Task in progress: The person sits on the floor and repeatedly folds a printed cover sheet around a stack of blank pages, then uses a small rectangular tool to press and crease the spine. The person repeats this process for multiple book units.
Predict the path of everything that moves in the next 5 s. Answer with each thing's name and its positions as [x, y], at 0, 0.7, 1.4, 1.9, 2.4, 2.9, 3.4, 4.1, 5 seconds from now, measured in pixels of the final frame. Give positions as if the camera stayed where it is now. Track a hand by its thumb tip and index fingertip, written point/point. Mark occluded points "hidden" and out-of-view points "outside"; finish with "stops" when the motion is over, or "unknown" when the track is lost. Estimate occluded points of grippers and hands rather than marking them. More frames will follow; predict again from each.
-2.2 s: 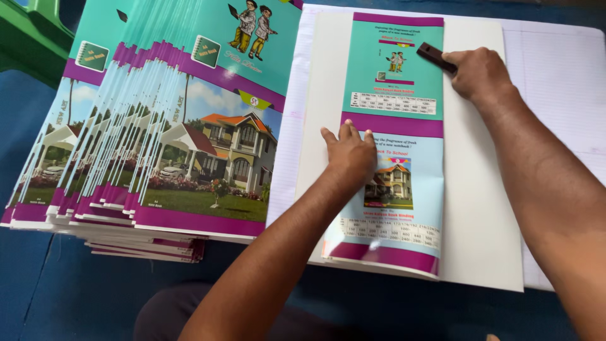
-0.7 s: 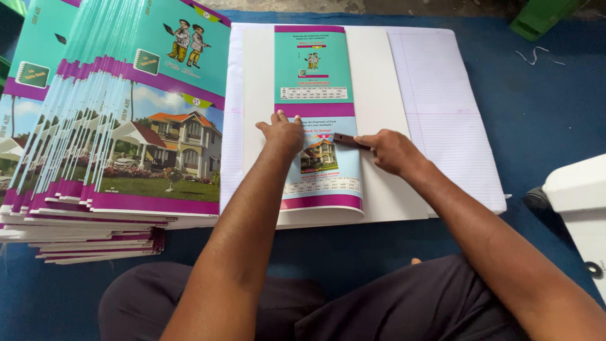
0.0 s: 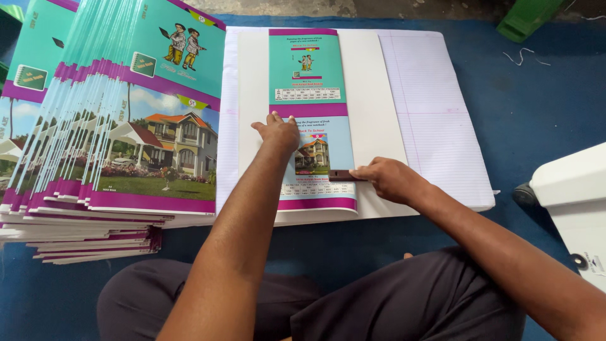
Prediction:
dark brown rectangular creasing tool: [348, 175] [376, 202] [422, 170] [448, 116] [465, 110] [478, 119] stops
printed cover sheet with white back: [312, 117] [318, 115] [335, 106] [330, 98] [326, 95] [317, 88] [312, 68] [277, 67] [228, 87]
right hand: [369, 177]/[351, 173] [383, 201]/[364, 199] [404, 180]/[386, 166] [428, 139]/[425, 121] [441, 133]/[448, 115] [400, 138]/[420, 132] [401, 137]/[422, 127] [405, 140]/[418, 142] [409, 144]/[428, 136]

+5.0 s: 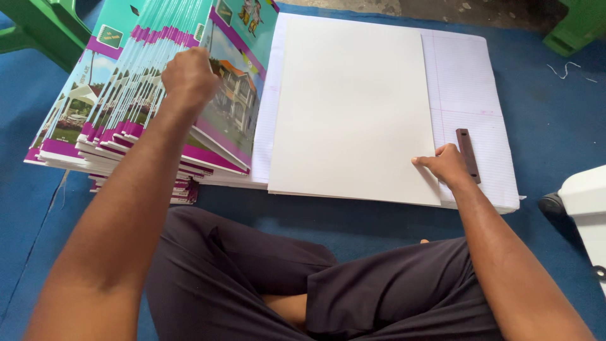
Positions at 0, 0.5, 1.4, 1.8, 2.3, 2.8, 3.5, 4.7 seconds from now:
printed cover sheet with white back: [232, 81] [231, 82] [256, 76] stops
printed cover sheet with white back: [353, 108] [353, 108] [365, 107] [365, 105] [366, 103] [376, 102] stops
left hand: [214, 74]/[206, 68] [192, 85]/[187, 72] [268, 121]/[266, 108] [288, 130]/[272, 119] [285, 126]/[281, 124] [298, 130]/[294, 118] [315, 132]/[313, 116] [340, 119]/[338, 124]
right hand: [413, 162]/[435, 157] [415, 162]/[442, 151] [424, 154]/[451, 143] [435, 142]/[445, 133] [440, 138]/[446, 130] [469, 120]/[455, 116] [443, 114]/[444, 100] [383, 138]/[383, 118]

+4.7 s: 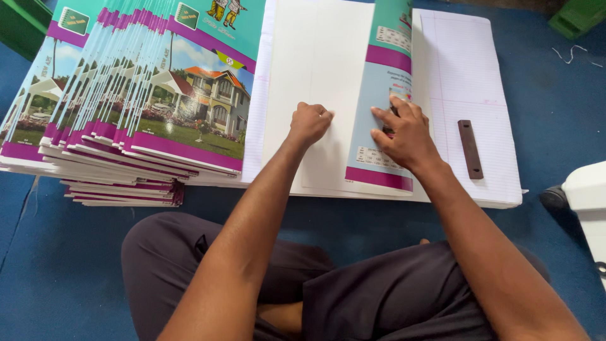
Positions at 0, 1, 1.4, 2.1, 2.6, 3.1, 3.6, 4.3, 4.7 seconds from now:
printed cover sheet with white back: [369, 97] [367, 89] [371, 93] [369, 105] [370, 107] [373, 107] [373, 112] [373, 118] [370, 119]
left hand: [329, 112]/[327, 117] [334, 113]/[333, 119] [335, 117]/[332, 121] [322, 124]/[317, 117] [323, 126]/[321, 121] [328, 121]/[329, 115] [348, 142]/[348, 129] [347, 155]/[344, 109] [343, 158]/[342, 112]
right hand: [374, 133]/[374, 112] [377, 98]/[384, 73] [383, 103]/[400, 72] [375, 114]/[391, 82] [374, 116]/[391, 87] [376, 117]/[392, 89] [373, 130]/[390, 93] [371, 140]/[397, 102] [369, 134]/[395, 104]

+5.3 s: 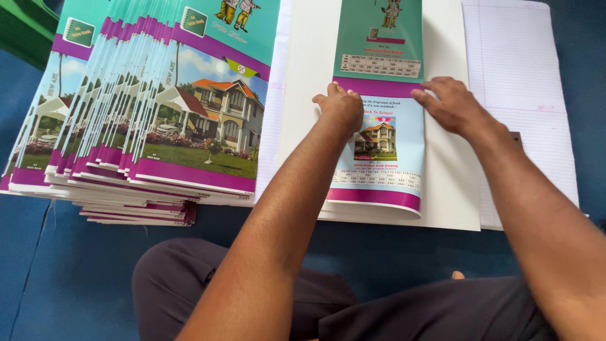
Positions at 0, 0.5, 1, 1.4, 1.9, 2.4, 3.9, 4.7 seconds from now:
dark brown rectangular creasing tool: [518, 142] [510, 164] [503, 151] [425, 95] [406, 110] [423, 89] [431, 27] [425, 61]
printed cover sheet with white back: [377, 99] [372, 93] [371, 88] [373, 89] [376, 94] [380, 112] [390, 144] [385, 131]
left hand: [351, 129]/[350, 92] [346, 129]/[347, 90] [344, 129]/[345, 88] [345, 130]/[346, 87] [349, 131]/[348, 91] [358, 127]/[354, 105] [370, 174]/[362, 135] [365, 152]/[357, 128]
right hand: [414, 96]/[426, 85] [485, 138]/[515, 131] [497, 161]/[508, 142] [443, 122]/[430, 95] [431, 126]/[405, 117] [430, 96]/[422, 95] [436, 37]/[434, 37] [440, 78]/[429, 58]

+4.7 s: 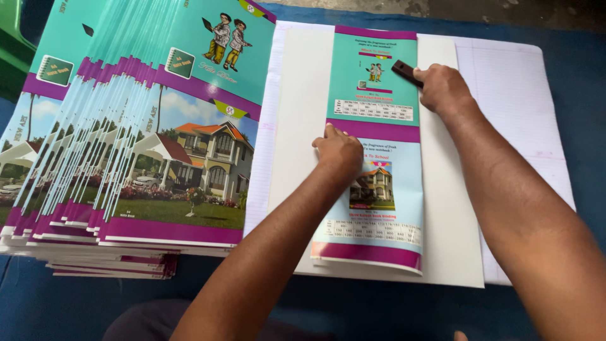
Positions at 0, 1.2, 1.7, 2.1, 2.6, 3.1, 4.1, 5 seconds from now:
dark brown rectangular creasing tool: [409, 73] [402, 141] [399, 174] [398, 197] [392, 220] [390, 226] [416, 196] [479, 172]
printed cover sheet with white back: [373, 144] [363, 121] [362, 117] [361, 117] [358, 114] [356, 110] [352, 104] [348, 106]
left hand: [353, 164]/[345, 140] [346, 155]/[334, 117] [341, 145]/[332, 113] [345, 148]/[331, 113] [331, 135]/[327, 110] [329, 136]/[326, 119] [332, 135]/[324, 126] [391, 172]/[375, 135]
right hand: [425, 92]/[414, 73] [418, 145]/[400, 126] [420, 169]/[396, 152] [417, 184]/[393, 171] [417, 203]/[387, 196] [410, 207]/[383, 202] [426, 189]/[406, 164] [470, 177]/[480, 155]

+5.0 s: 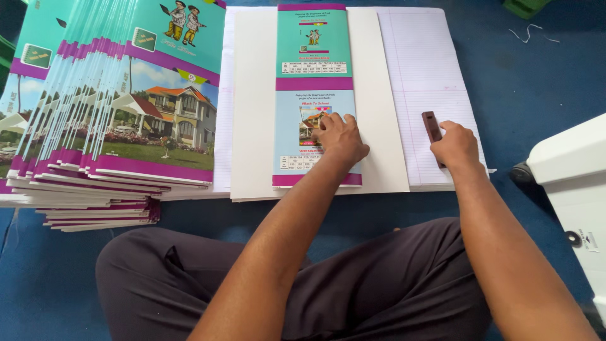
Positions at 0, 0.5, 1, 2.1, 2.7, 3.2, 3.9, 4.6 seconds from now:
printed cover sheet with white back: [315, 93] [306, 86] [301, 75] [238, 65] [206, 70] [197, 68] [199, 72] [191, 69]
printed cover sheet with white back: [254, 99] [254, 99] [254, 99] [254, 99] [254, 99] [254, 99] [254, 99] [324, 90]
left hand: [363, 149]/[345, 117] [343, 133]/[340, 107] [329, 112]/[326, 107] [229, 58]/[224, 59] [184, 76]/[185, 57] [159, 85]/[161, 72] [163, 95]/[151, 81] [262, 140]/[253, 131]
right hand: [437, 146]/[443, 125] [394, 138]/[410, 124] [388, 138]/[407, 128] [394, 131]/[411, 124] [396, 131]/[415, 117] [398, 132]/[417, 117] [399, 133]/[417, 121] [400, 130]/[411, 130]

